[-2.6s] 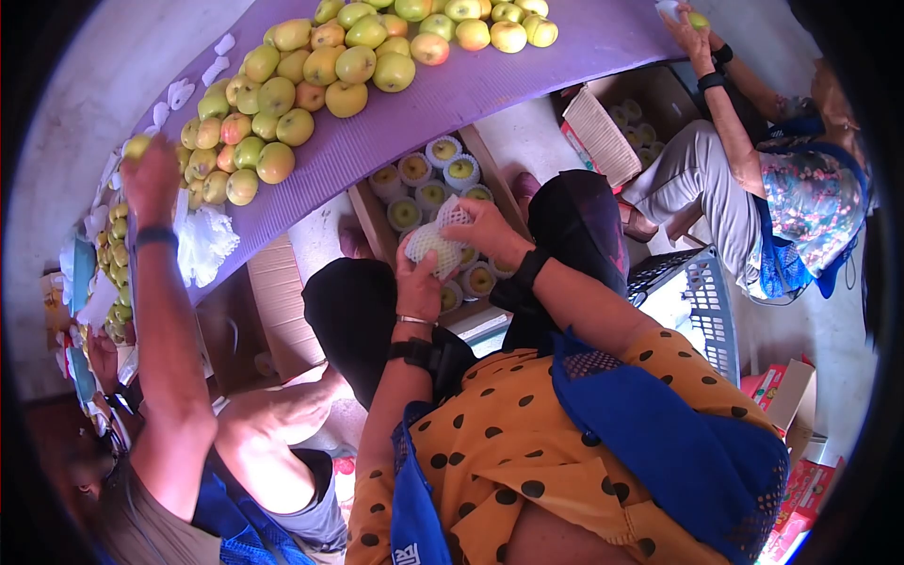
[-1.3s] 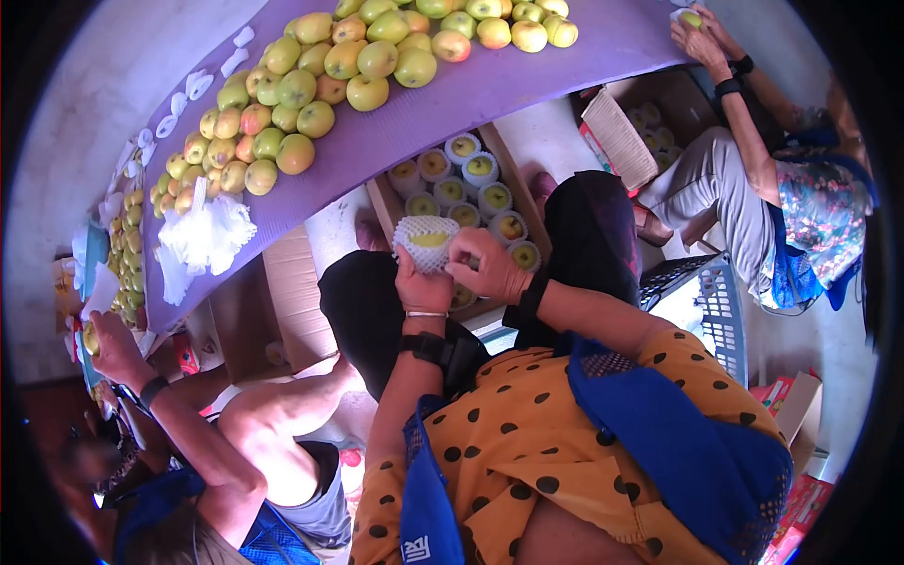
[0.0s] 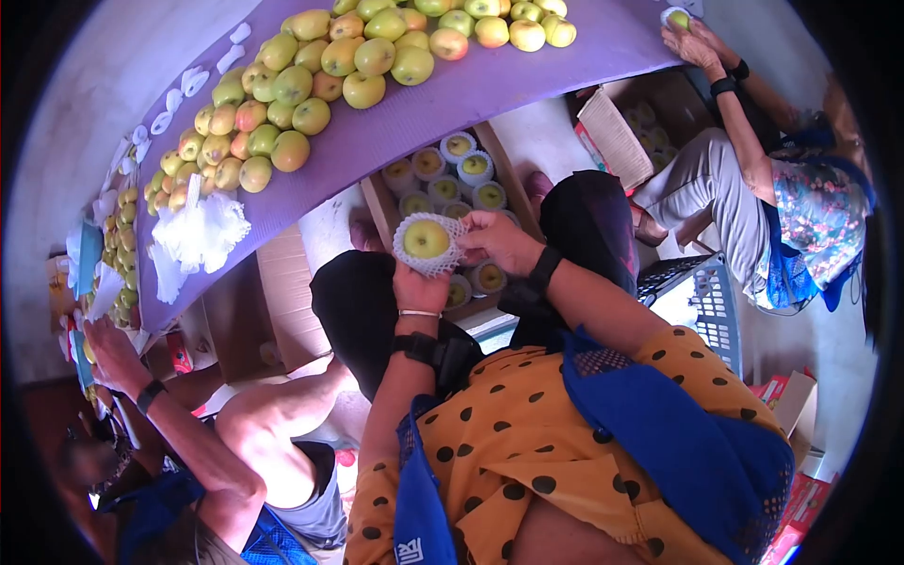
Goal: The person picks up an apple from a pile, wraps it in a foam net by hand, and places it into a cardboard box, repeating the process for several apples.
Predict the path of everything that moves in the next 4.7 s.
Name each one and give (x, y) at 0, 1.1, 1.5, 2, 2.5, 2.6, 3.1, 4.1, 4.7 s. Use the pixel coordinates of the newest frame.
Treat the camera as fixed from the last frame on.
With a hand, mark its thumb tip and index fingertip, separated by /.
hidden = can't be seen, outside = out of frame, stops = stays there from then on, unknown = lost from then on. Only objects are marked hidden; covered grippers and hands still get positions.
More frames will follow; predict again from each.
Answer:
yellow-green apple: (425, 240) (478, 167) (432, 200) (451, 213) (456, 217) (456, 217) (453, 213) hidden hidden
white foam net: (428, 247) (476, 169) (432, 202) (451, 210) (457, 215) (457, 214) (454, 211) hidden hidden
left hand: (397, 243)/(418, 223) (366, 258)/(388, 259) (370, 258)/(392, 254) (383, 249)/(404, 249) (395, 247)/(416, 246) (398, 245)/(419, 245) (399, 244)/(422, 245) (421, 239)/(446, 245) (427, 240)/(448, 251)
right hand: (462, 237)/(461, 233) (487, 166)/(479, 157) (431, 196)/(442, 185) (420, 232)/(428, 211) (424, 237)/(431, 225) (422, 237)/(432, 223) (424, 244)/(428, 218) (566, 153)/(562, 150) (687, 391)/(687, 395)

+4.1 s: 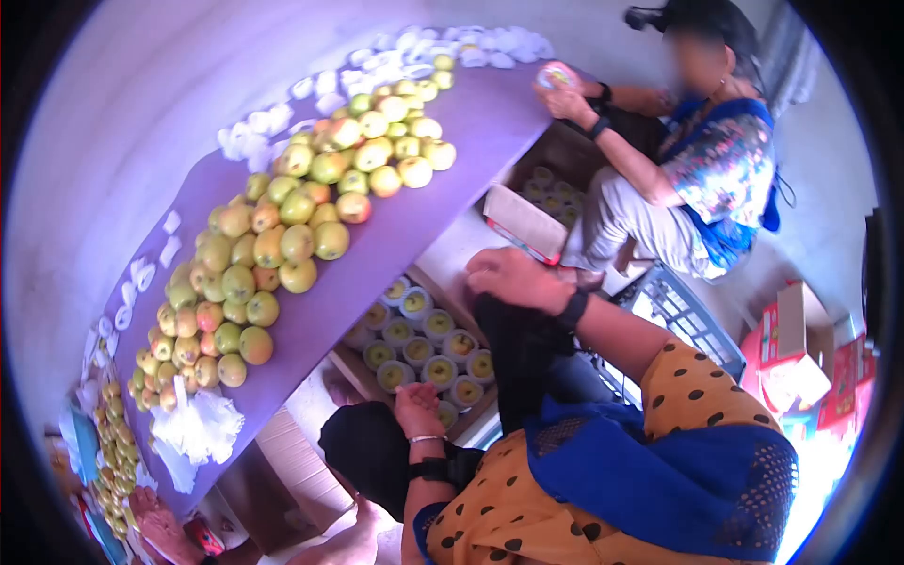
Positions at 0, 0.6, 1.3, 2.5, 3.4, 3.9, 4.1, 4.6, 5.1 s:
white foam net: hidden hidden (673, 386) (431, 392) (430, 395) (425, 397) (423, 393) (428, 375) (425, 400)
left hand: (394, 387)/(417, 385) (399, 386)/(420, 387) (395, 393)/(411, 397) (412, 410)/(406, 391) (424, 403)/(409, 385) (411, 404)/(400, 391) (403, 407)/(401, 390) (419, 399)/(420, 381) (413, 396)/(404, 387)
right hand: (480, 280)/(477, 277) (687, 385)/(689, 388) (667, 394)/(668, 388) (432, 354)/(431, 389) (424, 370)/(433, 388) (436, 385)/(426, 383) (438, 370)/(427, 372) (438, 351)/(427, 357) (432, 388)/(422, 354)

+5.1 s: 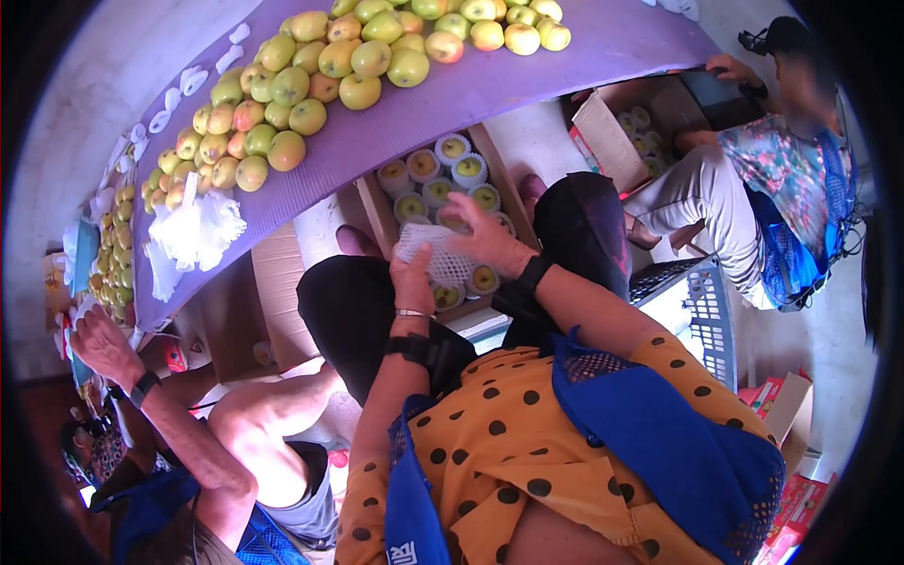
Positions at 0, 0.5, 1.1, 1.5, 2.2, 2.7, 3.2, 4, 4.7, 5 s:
white foam net: (435, 254) (430, 241) (434, 247) (440, 270) (433, 268) hidden hidden (434, 249) (432, 237) (422, 231)
left hand: (425, 245)/(419, 233) (404, 245)/(392, 230) (428, 247)/(420, 236) (431, 248)/(428, 238) (420, 238)/(424, 246) (448, 249)/(454, 269) (441, 245)/(445, 264) (416, 247)/(414, 239) (408, 234)/(409, 236) (403, 231)/(402, 232)
right hand: (448, 242)/(451, 206) (440, 268)/(433, 260) (448, 276)/(448, 266) (445, 298)/(437, 288) (428, 298)/(425, 281) (450, 298)/(444, 285) (431, 284)/(426, 274) (444, 266)/(449, 255) (395, 118)/(394, 74) (359, 82)/(374, 40)

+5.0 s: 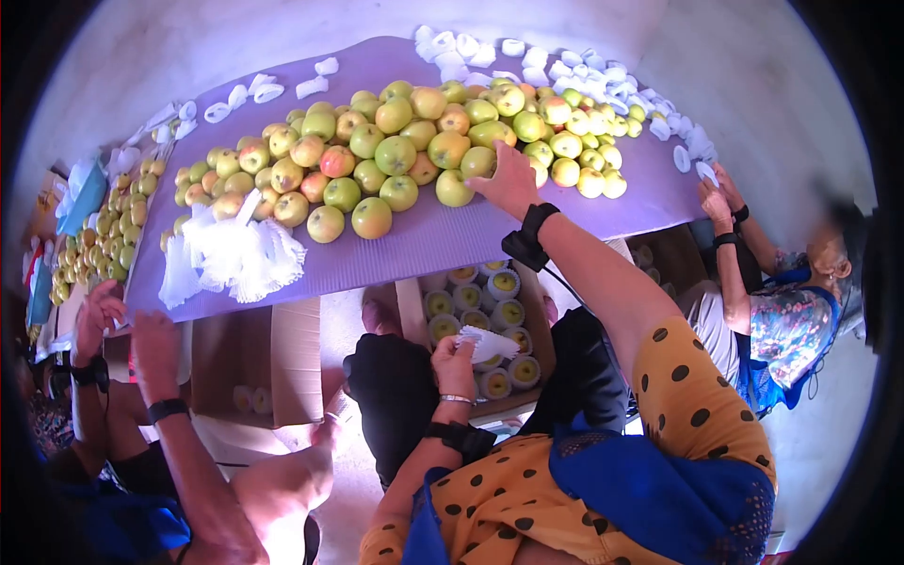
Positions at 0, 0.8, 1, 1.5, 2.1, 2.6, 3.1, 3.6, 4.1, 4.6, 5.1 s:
white foam net: (487, 343) (477, 343) (475, 342) (470, 342) (491, 344) (490, 338) (493, 344) (497, 343) (499, 326) (502, 334) (508, 336)
yellow-green apple: (479, 162) (484, 335) (491, 343) (510, 352) (503, 331) (500, 337) (492, 341) (493, 340) (486, 341) (489, 345) (489, 348)
left hand: (469, 338)/(468, 340) (467, 344)/(467, 341) (467, 348)/(467, 344) (469, 344)/(465, 346) (483, 343)/(487, 341) (481, 351)/(477, 354) (485, 341)/(478, 334) (491, 343)/(479, 324) (488, 345)/(473, 331) (495, 347)/(475, 330) (489, 342)/(483, 333)
right hand: (472, 183)/(498, 146) (494, 358)/(482, 314) (501, 367)/(489, 325) (531, 348)/(502, 343) (512, 344)/(500, 321) (504, 358)/(502, 322) (509, 356)/(506, 322) (519, 336)/(512, 325) (517, 342)/(509, 335) (524, 316)/(528, 309) (535, 318)/(535, 318)

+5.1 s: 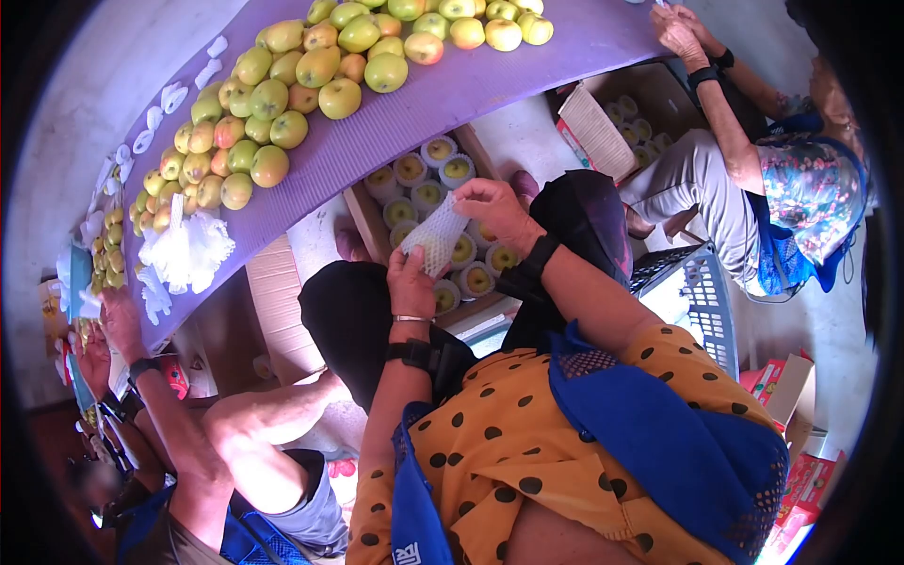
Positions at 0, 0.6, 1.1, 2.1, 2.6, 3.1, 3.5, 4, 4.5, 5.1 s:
white foam net: (436, 234) (436, 234) (436, 238) (420, 239) (454, 248) (428, 248) (423, 262) (441, 257) (423, 180) hidden
yellow-green apple: (427, 251) (428, 248) (434, 245) (420, 237) (457, 244) (426, 241) (423, 258) (442, 256) (422, 177) hidden
left hand: (416, 247)/(416, 237) (412, 243)/(411, 234) (433, 246)/(421, 228) (392, 249)/(400, 225) (435, 252)/(437, 231) (399, 248)/(419, 228) (394, 248)/(418, 235) (397, 247)/(431, 250) (403, 249)/(416, 252) (429, 252)/(434, 251)
right hand: (457, 207)/(460, 207) (447, 231)/(452, 217) (444, 222)/(439, 208) (446, 234)/(448, 213) (450, 210)/(451, 213) (450, 213)/(449, 212) (442, 233)/(435, 219) (454, 252)/(438, 236) (422, 172)/(424, 170) (390, 205)/(393, 199)

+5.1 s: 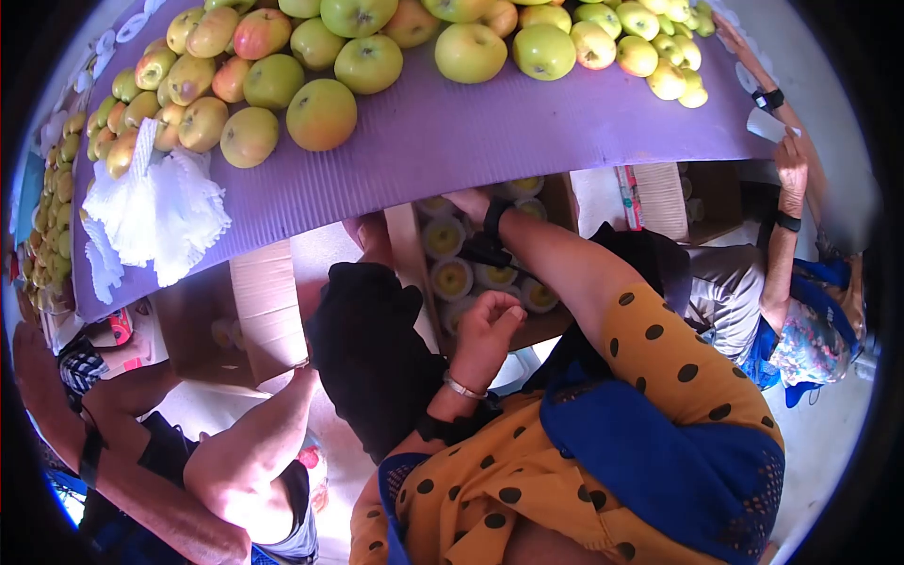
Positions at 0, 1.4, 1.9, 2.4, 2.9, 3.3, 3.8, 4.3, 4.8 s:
white foam net: hidden hidden hidden hidden hidden (665, 363) (696, 329) (504, 313) (499, 321)
left hand: (518, 310)/(519, 305) (537, 313)/(538, 312) (519, 309)/(517, 307) (496, 297)/(496, 297) (475, 300)/(477, 300) (482, 304)/(484, 303) (528, 327)/(528, 308) (487, 320)/(483, 286) (474, 300)/(485, 286)
right hand: (434, 190)/(435, 181) (479, 205)/(483, 192) (716, 356)/(714, 346) (622, 402)/(624, 401) (637, 366)/(636, 354) (667, 359)/(665, 366) (721, 323)/(704, 309) (526, 317)/(506, 309) (521, 315)/(519, 299)

